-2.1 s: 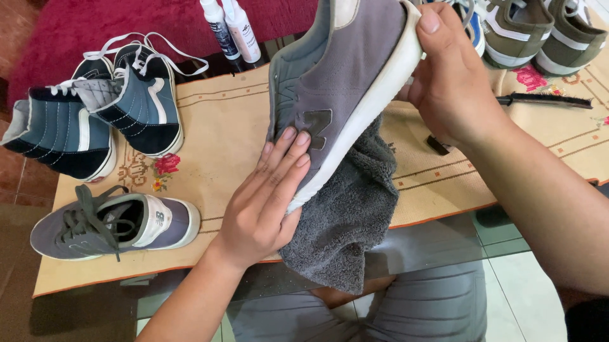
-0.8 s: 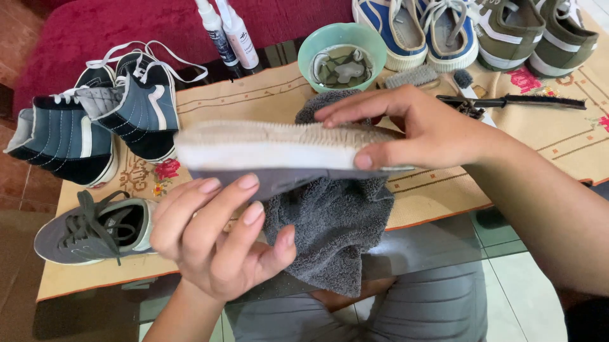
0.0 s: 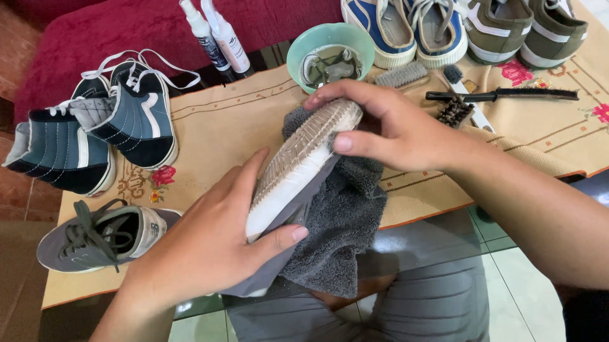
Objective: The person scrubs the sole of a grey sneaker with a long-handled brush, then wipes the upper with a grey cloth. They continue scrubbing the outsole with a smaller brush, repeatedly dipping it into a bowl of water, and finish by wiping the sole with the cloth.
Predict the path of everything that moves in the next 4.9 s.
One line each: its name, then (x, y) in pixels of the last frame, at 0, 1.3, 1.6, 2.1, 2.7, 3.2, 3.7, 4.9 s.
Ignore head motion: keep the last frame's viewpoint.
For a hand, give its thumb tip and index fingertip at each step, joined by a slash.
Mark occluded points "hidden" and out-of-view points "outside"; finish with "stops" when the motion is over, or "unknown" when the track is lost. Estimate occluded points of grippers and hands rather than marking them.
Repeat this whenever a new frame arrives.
grey sneaker without laces: (290, 190) (303, 221) (289, 224) (285, 224) stops
wooden block brush with dark bristles: (455, 112) (442, 126) (435, 130) (406, 60) (311, 52) (320, 65) (322, 11) (323, 95)
left hand: (301, 229)/(263, 147) (333, 183)/(337, 148) (319, 189)/(330, 156) (318, 186)/(333, 158) (315, 185)/(331, 157) (314, 183)/(330, 155) (313, 182)/(331, 156) (311, 194)/(328, 140)
right hand: (337, 143)/(312, 102) (467, 139)/(427, 120) (446, 145)/(430, 127) (405, 90)/(411, 73) (325, 64)/(304, 37) (333, 77)/(314, 50) (325, 24)/outside (351, 114)/(337, 67)

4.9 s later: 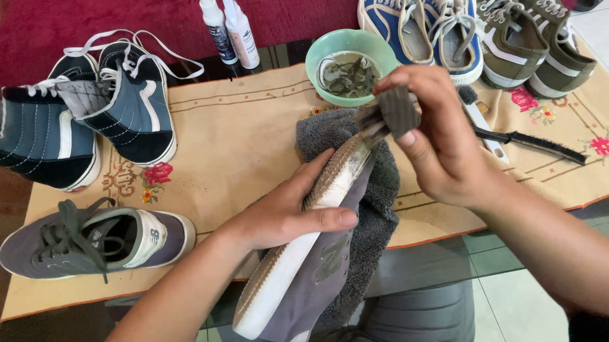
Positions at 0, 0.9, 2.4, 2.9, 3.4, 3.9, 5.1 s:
wooden block brush with dark bristles: (392, 114) (382, 154) (385, 135) (380, 155) (368, 189) (387, 128) (387, 134)
left hand: (352, 214)/(359, 153) (353, 224)/(332, 146) (358, 225)/(333, 145) (357, 224)/(337, 145) (362, 229)/(335, 146) (361, 221)/(338, 144) (360, 221)/(338, 143)
right hand: (405, 134)/(395, 82) (377, 178)/(367, 137) (390, 150)/(381, 113) (384, 178)/(362, 135) (367, 239)/(336, 207) (388, 136)/(380, 106) (391, 147)/(380, 109)

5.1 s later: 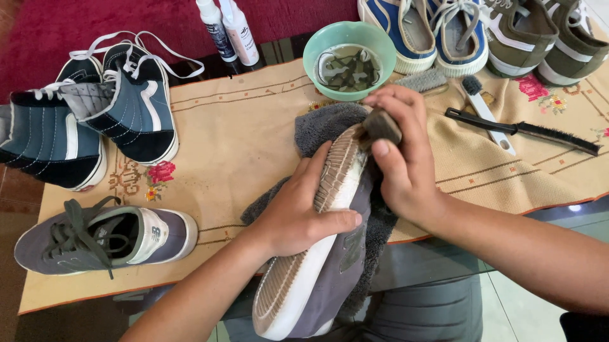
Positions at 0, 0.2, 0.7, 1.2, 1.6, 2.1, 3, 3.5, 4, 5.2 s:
wooden block brush with dark bristles: (381, 128) (365, 181) (375, 130) (368, 160) (365, 168) (372, 166) (379, 116) (377, 135) (359, 188) (365, 190)
right hand: (384, 142)/(373, 103) (363, 232)/(334, 200) (380, 144)/(365, 105) (365, 193)/(351, 157) (366, 210)/(343, 170) (369, 214)/(340, 182) (382, 123)/(369, 97) (385, 153)/(367, 115) (348, 242)/(322, 206) (369, 240)/(335, 220)

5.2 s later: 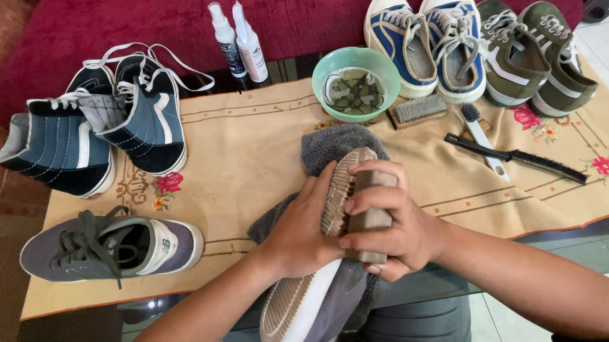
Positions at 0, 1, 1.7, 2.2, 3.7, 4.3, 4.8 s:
wooden block brush with dark bristles: (372, 215) (389, 157) (383, 157) (376, 179) (384, 148) (381, 162) (387, 142)
right hand: (375, 263)/(343, 242) (393, 168)/(381, 133) (380, 164)/(365, 134) (372, 213)/(345, 176) (391, 168)/(394, 126) (375, 183)/(368, 141) (388, 154)/(384, 117)

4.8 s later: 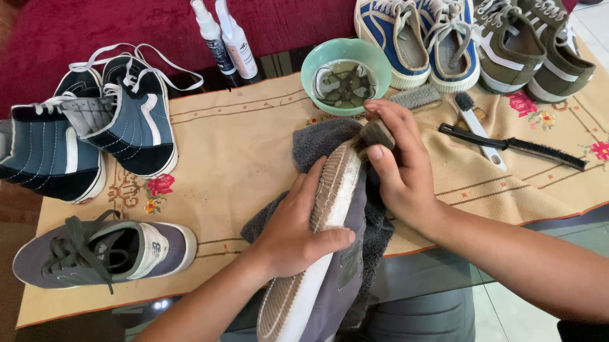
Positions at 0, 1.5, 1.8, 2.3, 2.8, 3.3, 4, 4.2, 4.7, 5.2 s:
wooden block brush with dark bristles: (376, 135) (374, 134) (371, 153) (377, 154) (364, 196) (371, 150) (371, 152) (357, 191) (368, 149) (358, 183)
left hand: (349, 234)/(324, 157) (349, 235)/(327, 157) (350, 234)/(326, 158) (340, 237)/(336, 160) (342, 244)/(343, 161) (347, 240)/(336, 161) (351, 237)/(335, 159) (350, 240)/(335, 162) (350, 237)/(332, 158) (350, 239)/(338, 155)
right hand: (376, 147)/(372, 109) (379, 143)/(362, 116) (372, 167)/(358, 134) (381, 175)/(360, 139) (369, 248)/(337, 217) (375, 162)/(355, 133) (362, 169)/(347, 140) (350, 239)/(322, 207) (360, 168)/(347, 137) (355, 224)/(330, 186)

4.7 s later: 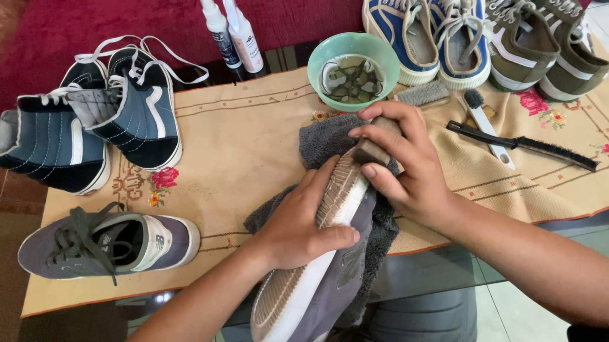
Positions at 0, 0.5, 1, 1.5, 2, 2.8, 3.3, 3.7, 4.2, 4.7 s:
wooden block brush with dark bristles: (376, 144) (365, 179) (380, 136) (370, 159) (372, 171) (377, 134) (368, 193) (369, 215) (371, 151) (373, 179)
right hand: (367, 164)/(355, 132) (361, 220)/(337, 181) (365, 164)/(366, 121) (358, 196)/(348, 152) (358, 213)/(353, 166) (369, 139)/(363, 120) (365, 228)/(344, 200) (368, 266)/(331, 237) (362, 156)/(352, 132) (367, 199)/(352, 166)

